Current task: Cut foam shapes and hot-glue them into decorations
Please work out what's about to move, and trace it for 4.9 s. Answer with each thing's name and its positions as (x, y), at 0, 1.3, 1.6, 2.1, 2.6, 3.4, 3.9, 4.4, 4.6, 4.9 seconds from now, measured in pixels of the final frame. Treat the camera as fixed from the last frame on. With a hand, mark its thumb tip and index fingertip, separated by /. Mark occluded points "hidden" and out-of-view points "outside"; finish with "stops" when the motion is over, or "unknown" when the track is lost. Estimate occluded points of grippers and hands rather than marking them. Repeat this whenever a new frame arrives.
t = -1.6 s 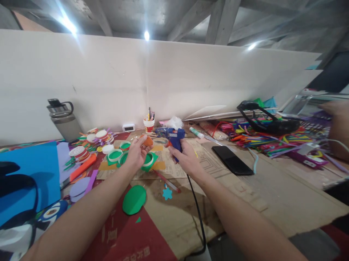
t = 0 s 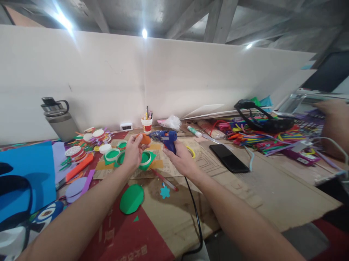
blue hot glue gun: (168, 139) (168, 140) (168, 139) (175, 137) stops
orange and purple two-sided foam disc: (145, 140) (144, 140) (144, 140) (143, 140) (156, 149) (160, 152) (159, 150) (156, 147) (158, 148) (160, 150)
left hand: (142, 134)/(141, 137) (142, 134)/(141, 137) (142, 134)/(141, 136) (145, 134)/(140, 136) (161, 142)/(157, 144) (164, 145)/(160, 147) (163, 143)/(160, 146) (155, 138)/(157, 143) (158, 138)/(163, 144) (162, 143)/(163, 145)
right hand: (164, 147)/(162, 142) (164, 147)/(162, 142) (165, 148)/(162, 142) (165, 143)/(170, 142) (162, 146)/(169, 141) (163, 146)/(169, 144) (162, 147)/(168, 144) stops

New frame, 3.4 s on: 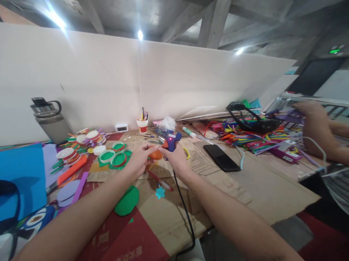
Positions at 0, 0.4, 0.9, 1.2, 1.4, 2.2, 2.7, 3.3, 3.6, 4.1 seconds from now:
orange and purple two-sided foam disc: (156, 153) (155, 151) (152, 148) (154, 149) (156, 151) (155, 146) (149, 142) (157, 148) stops
left hand: (160, 146)/(156, 149) (159, 144)/(156, 148) (151, 139)/(153, 144) (154, 140)/(158, 145) (158, 144)/(159, 146) (157, 144)/(154, 144) (150, 141)/(145, 141) (153, 153)/(153, 144) (156, 146)/(154, 144) (154, 145)/(157, 146)
right hand: (159, 147)/(165, 145) (157, 148)/(164, 145) (156, 150)/(161, 144) (156, 149)/(162, 143) (155, 150)/(162, 144) (161, 144)/(167, 143) (165, 140)/(171, 140) (162, 147)/(167, 144) (163, 145)/(168, 143) (158, 148)/(164, 143)

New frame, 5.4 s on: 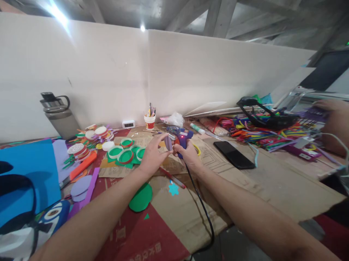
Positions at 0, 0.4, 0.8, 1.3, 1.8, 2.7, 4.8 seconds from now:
blue hot glue gun: (183, 138) (182, 139) (184, 135) (185, 137) (185, 138) (180, 143) (193, 135)
orange and purple two-sided foam disc: (168, 144) (168, 143) (171, 147) (171, 148) (158, 138) (148, 153) (175, 137)
left hand: (171, 151)/(170, 134) (170, 151)/(168, 133) (170, 152)/(171, 138) (172, 154)/(171, 137) (160, 137)/(159, 135) (156, 148)/(149, 154) (179, 131)/(176, 139)
right hand: (173, 144)/(176, 140) (171, 145)/(176, 141) (171, 143)/(176, 139) (172, 144)/(177, 139) (177, 140)/(179, 140) (173, 147)/(174, 147) (183, 141)/(186, 136)

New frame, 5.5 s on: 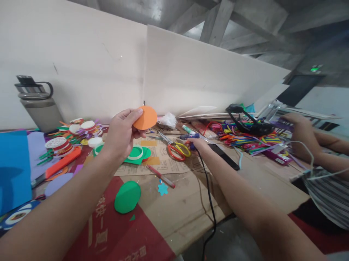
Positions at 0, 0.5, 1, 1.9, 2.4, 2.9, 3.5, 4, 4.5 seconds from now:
blue hot glue gun: (190, 141) (180, 143) (187, 144) stops
orange and purple two-sided foam disc: (145, 118) (135, 108) (168, 102) (170, 109) (147, 109) (148, 130) (154, 138) (159, 134) (164, 130)
stack of purple and orange foam discs: (58, 184) (58, 184) (58, 184) (57, 162) (122, 138) (169, 120) (157, 129) (152, 131) (154, 130)
left hand: (144, 110)/(142, 117) (132, 100)/(137, 101) (151, 94)/(168, 95) (163, 98)/(162, 105) (146, 100)/(145, 101) (150, 127)/(148, 122) (155, 125)/(158, 120) (158, 130)/(153, 122) (160, 129)/(160, 123)
right hand: (185, 136)/(186, 141) (181, 142)/(189, 143) (64, 193)/(66, 183) (63, 160)/(71, 167) unknown

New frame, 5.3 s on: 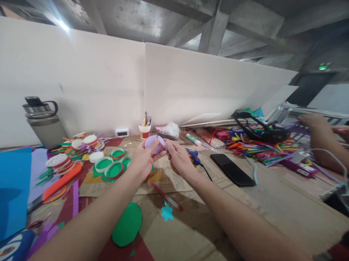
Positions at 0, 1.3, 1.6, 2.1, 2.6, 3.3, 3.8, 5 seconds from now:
orange and purple two-sided foam disc: (162, 142) (178, 145) (179, 146) (177, 148) (172, 148) (171, 150) (170, 152) (154, 148)
stack of purple and orange foam discs: (152, 144) (173, 176) (172, 176) (172, 177) stops
left hand: (160, 139)/(158, 138) (176, 179)/(172, 171) unknown
right hand: (165, 141)/(160, 141) (183, 137)/(177, 146) (183, 138)/(176, 147) (181, 141)/(175, 149) (175, 148)/(172, 152) (171, 151)/(170, 155) (172, 152)/(169, 156) unknown

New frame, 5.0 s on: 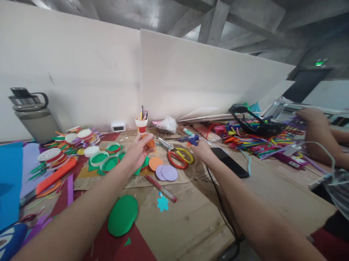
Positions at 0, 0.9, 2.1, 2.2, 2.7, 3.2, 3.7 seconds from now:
left hand: (154, 135)/(150, 136) (148, 131)/(147, 135) (149, 132)/(148, 134) (148, 132)/(148, 133) (151, 133)/(150, 135) (149, 132)/(148, 133) (148, 131)/(148, 133)

